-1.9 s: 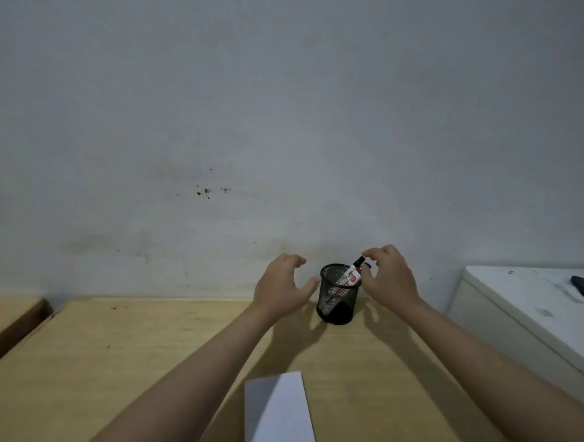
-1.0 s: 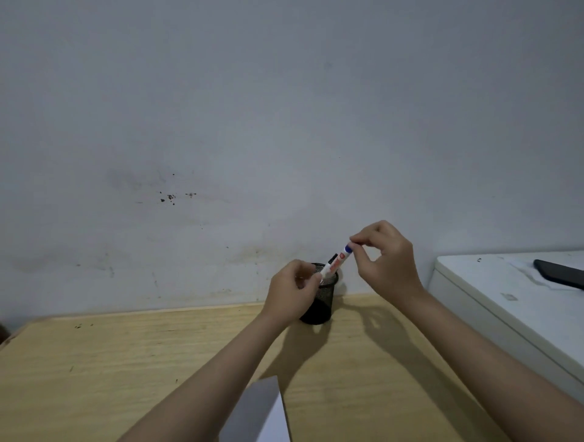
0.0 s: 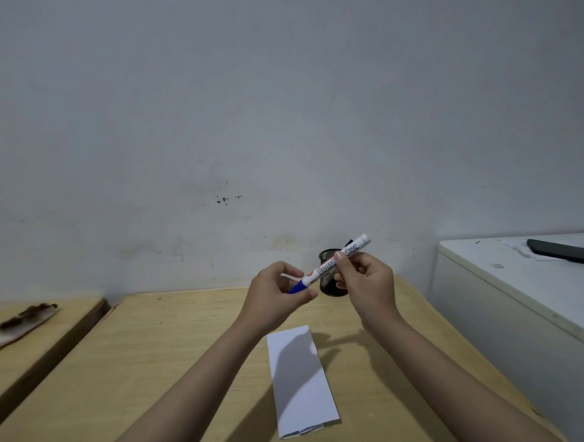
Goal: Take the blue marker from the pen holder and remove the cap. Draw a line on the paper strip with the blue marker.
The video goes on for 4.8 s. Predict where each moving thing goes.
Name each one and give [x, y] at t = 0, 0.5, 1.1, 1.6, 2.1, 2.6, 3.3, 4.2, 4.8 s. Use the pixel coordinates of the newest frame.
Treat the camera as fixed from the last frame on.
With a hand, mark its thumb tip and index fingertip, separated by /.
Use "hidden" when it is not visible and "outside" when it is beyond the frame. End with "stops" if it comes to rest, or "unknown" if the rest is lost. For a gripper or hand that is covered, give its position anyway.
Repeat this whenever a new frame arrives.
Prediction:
blue marker with white barrel: [334, 261] [344, 256] [350, 269] [334, 291] [301, 309] [299, 317] [296, 318] [308, 313] [305, 295]
blue marker cap: [297, 288] [301, 281] [266, 308] [267, 319] [266, 319] [266, 319] [266, 319] [266, 319] [257, 299]
left hand: [317, 290]/[304, 279] [302, 282]/[309, 288] [265, 314]/[270, 307] [264, 321]/[261, 307] [281, 354]/[271, 334] [277, 351]/[269, 334] [277, 350]/[269, 334] [266, 319]/[273, 307] [256, 301]/[258, 295]
right hand: [338, 252]/[334, 263] [314, 261]/[314, 275] [324, 273]/[322, 288] [302, 293]/[306, 294] [274, 306]/[286, 314] [278, 318]/[290, 324] [276, 323]/[287, 325] [288, 301]/[296, 317] [285, 284]/[293, 295]

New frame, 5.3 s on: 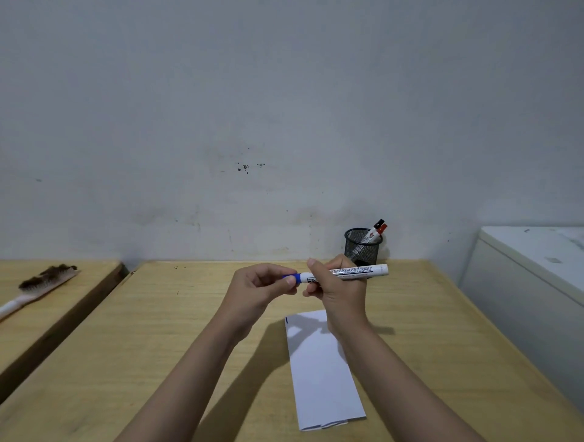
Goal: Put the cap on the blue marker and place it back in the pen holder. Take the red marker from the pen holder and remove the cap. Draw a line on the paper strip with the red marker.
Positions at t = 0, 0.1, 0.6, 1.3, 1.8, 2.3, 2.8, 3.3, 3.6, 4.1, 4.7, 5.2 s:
blue marker with white barrel: [343, 273] [344, 273] [337, 262] [376, 224] [367, 245] stops
blue marker cap: [292, 278] [293, 277] [313, 251] [401, 198] [387, 227] [382, 229] stops
red marker with white barrel: [372, 240] [372, 240] [372, 240] [372, 240] [374, 232] [375, 224] [344, 197] [367, 227] [374, 230] [382, 233] [371, 273] [333, 284]
red marker cap: [382, 228] [382, 228] [382, 228] [382, 228] [376, 230] [367, 234] [356, 238] [317, 247] [317, 247] [290, 260] [287, 285] [284, 302]
left hand: [291, 281]/[295, 276] [294, 279]/[298, 275] [316, 250]/[317, 248] [358, 233]/[345, 226] [363, 235]/[351, 236] [358, 229]/[351, 233] [354, 217]/[345, 213] [331, 254]/[322, 239] [317, 251]/[322, 248] [285, 259]/[293, 267] [288, 308]/[288, 305] [293, 329]/[281, 320]
right hand: [309, 262]/[324, 275] [311, 257]/[326, 272] [328, 255]/[336, 249] [393, 208]/[403, 193] [382, 220]/[389, 222] [386, 200]/[388, 202] [360, 244]/[362, 240] [361, 219]/[356, 232] [326, 229]/[323, 243] [338, 234]/[334, 242] [332, 276]/[335, 283] [299, 289]/[309, 289]

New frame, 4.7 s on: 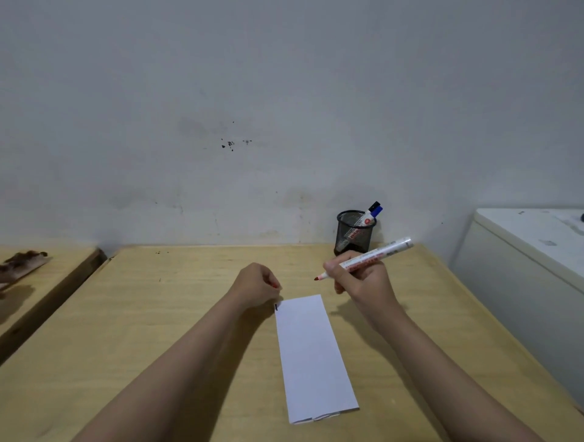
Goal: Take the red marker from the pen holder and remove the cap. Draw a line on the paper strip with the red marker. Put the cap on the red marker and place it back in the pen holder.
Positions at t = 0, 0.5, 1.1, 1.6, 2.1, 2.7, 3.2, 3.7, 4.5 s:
red marker with white barrel: [366, 259] [324, 270] [314, 287] [312, 289] [319, 287] [333, 271] [356, 265] [368, 261] [357, 236]
red marker cap: [276, 273] [274, 289] [274, 289] [274, 289] [274, 289] [284, 276] [295, 263] [306, 262] [367, 200]
left hand: [278, 295]/[278, 292] [282, 317]/[271, 308] [285, 318]/[278, 300] [285, 318]/[278, 301] [284, 319]/[277, 301] [275, 286]/[282, 283] [286, 264]/[287, 259] [299, 265]/[302, 260] [334, 207]/[328, 205]
right hand: [325, 263]/[328, 271] [289, 276]/[300, 276] [286, 286]/[298, 296] [286, 289]/[299, 299] [292, 285]/[303, 291] [312, 254]/[313, 266] [328, 245]/[334, 262] [328, 243]/[345, 266] [362, 213]/[367, 190]

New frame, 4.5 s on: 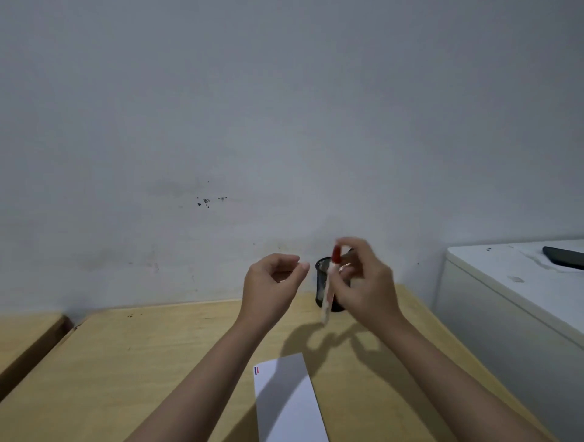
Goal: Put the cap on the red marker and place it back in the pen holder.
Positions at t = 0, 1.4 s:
left hand: [306, 261]/[301, 259] [327, 258]/[326, 258]
right hand: [334, 266]/[335, 244] [341, 228]/[347, 233]

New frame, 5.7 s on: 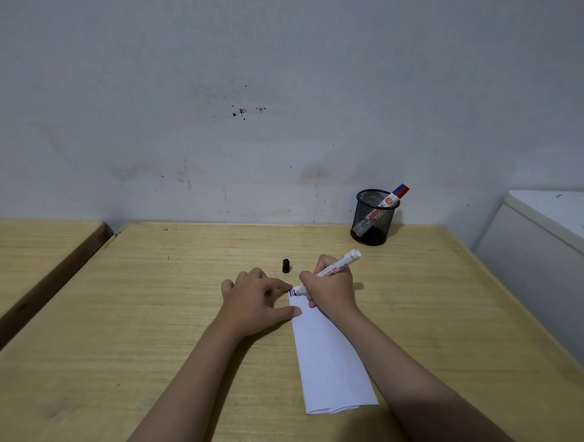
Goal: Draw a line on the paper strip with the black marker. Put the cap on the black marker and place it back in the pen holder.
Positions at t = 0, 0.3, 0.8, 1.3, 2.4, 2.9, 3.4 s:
black marker with white barrel: [329, 272] [341, 272] [346, 271] [382, 249] [421, 310] [369, 280] [361, 253]
black marker cap: [286, 265] [286, 265] [285, 265] [290, 258] [330, 320] [301, 289] [324, 236]
left hand: [302, 308]/[294, 284] [302, 308]/[293, 283] [290, 269]/[297, 265] [286, 262]/[288, 256] [326, 330]/[327, 311] [300, 294]/[299, 283] [334, 237]/[327, 216]
right hand: [306, 278]/[318, 280] [316, 270]/[325, 276] [319, 259]/[329, 270] [343, 225]/[359, 244] [342, 288]/[378, 314] [335, 257]/[331, 298] [336, 252]/[333, 225]

